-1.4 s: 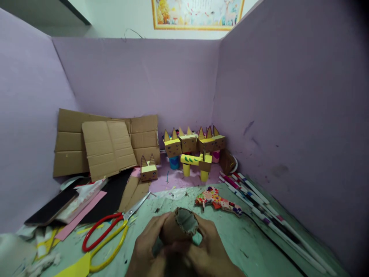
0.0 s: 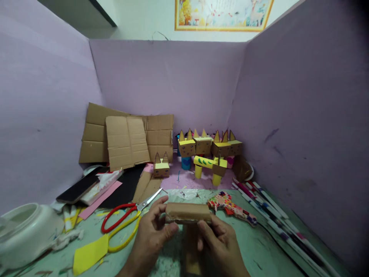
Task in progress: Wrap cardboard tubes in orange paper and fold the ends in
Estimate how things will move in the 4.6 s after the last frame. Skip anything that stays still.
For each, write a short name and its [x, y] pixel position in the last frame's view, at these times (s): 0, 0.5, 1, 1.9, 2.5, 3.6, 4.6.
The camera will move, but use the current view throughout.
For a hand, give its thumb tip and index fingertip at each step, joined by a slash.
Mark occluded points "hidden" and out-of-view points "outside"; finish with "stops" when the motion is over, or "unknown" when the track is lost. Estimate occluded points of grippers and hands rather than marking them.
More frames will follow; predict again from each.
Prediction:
narrower brown cardboard tube: [188, 213] [190, 223] [181, 215] [175, 206] [191, 219] [183, 177] [180, 219]
left hand: [178, 221]/[174, 209] [187, 235]/[185, 222] [174, 211]/[177, 207] [165, 202]/[165, 209] [182, 233]/[183, 200] [194, 249]/[207, 224] [181, 231]/[182, 207]
right hand: [198, 217]/[196, 231] [189, 228]/[188, 239] [195, 216]/[195, 231] [217, 201]/[214, 209] [192, 229]/[186, 211] [182, 185]/[184, 172] [175, 240]/[177, 194]

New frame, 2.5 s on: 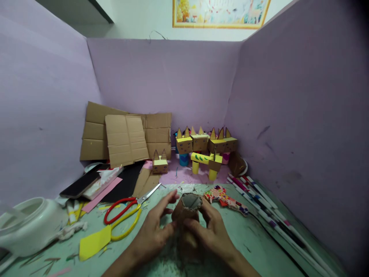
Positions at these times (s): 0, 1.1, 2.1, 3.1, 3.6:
wider brown cardboard tube: [189, 246] [189, 246] [189, 246] [189, 246] [198, 210]
narrower brown cardboard tube: [186, 209] [180, 173] [177, 210] [166, 199] [171, 208]
left hand: [178, 222]/[179, 193] [188, 234]/[200, 212] [178, 221]/[179, 200] [170, 215]/[168, 194] [182, 228]/[178, 208]
right hand: [187, 217]/[182, 203] [179, 180]/[181, 168] [171, 227]/[174, 187] [197, 209]/[202, 207] [196, 226]/[196, 207]

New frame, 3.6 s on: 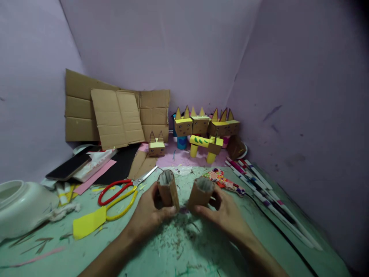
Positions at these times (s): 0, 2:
narrower brown cardboard tube: [168, 191] [183, 188]
left hand: [179, 211]/[175, 191] [132, 202]/[135, 198]

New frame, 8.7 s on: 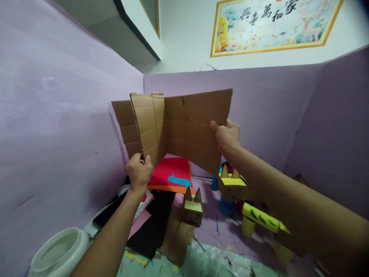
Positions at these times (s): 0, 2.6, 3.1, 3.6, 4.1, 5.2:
stack of flattened cardboard sheets: [170, 131] [246, 115] [200, 119] [151, 140] [148, 143] [125, 146]
small cardboard cat head: [193, 211] [193, 211] [193, 211] [192, 210] [191, 208] [195, 218]
left hand: [147, 156]/[147, 159] [222, 131]/[221, 116] [187, 141]/[182, 131] [147, 164]/[138, 154] [145, 165]/[134, 156] [140, 164]/[127, 158]

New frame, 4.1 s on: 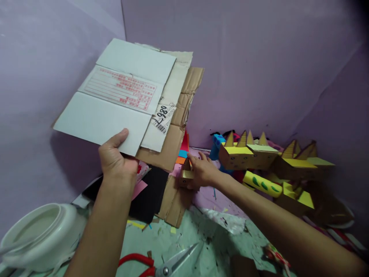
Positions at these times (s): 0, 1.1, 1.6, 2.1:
stack of flattened cardboard sheets: [131, 100] [96, 103] [98, 109] [98, 100]
small cardboard cat head: [188, 176] [194, 186] stops
left hand: [130, 131]/[113, 120] [123, 129]/[103, 121] [121, 131]/[100, 117] [123, 127]/[100, 118]

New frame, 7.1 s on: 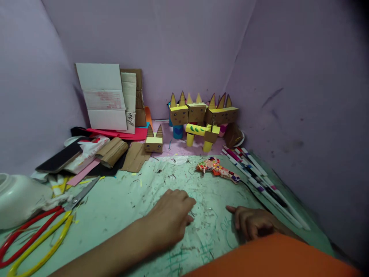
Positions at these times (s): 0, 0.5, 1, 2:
orange paper sheet: [271, 260] [267, 257] [164, 201] [172, 233]
right hand: [258, 240]/[256, 249] [278, 234]/[264, 241] unknown

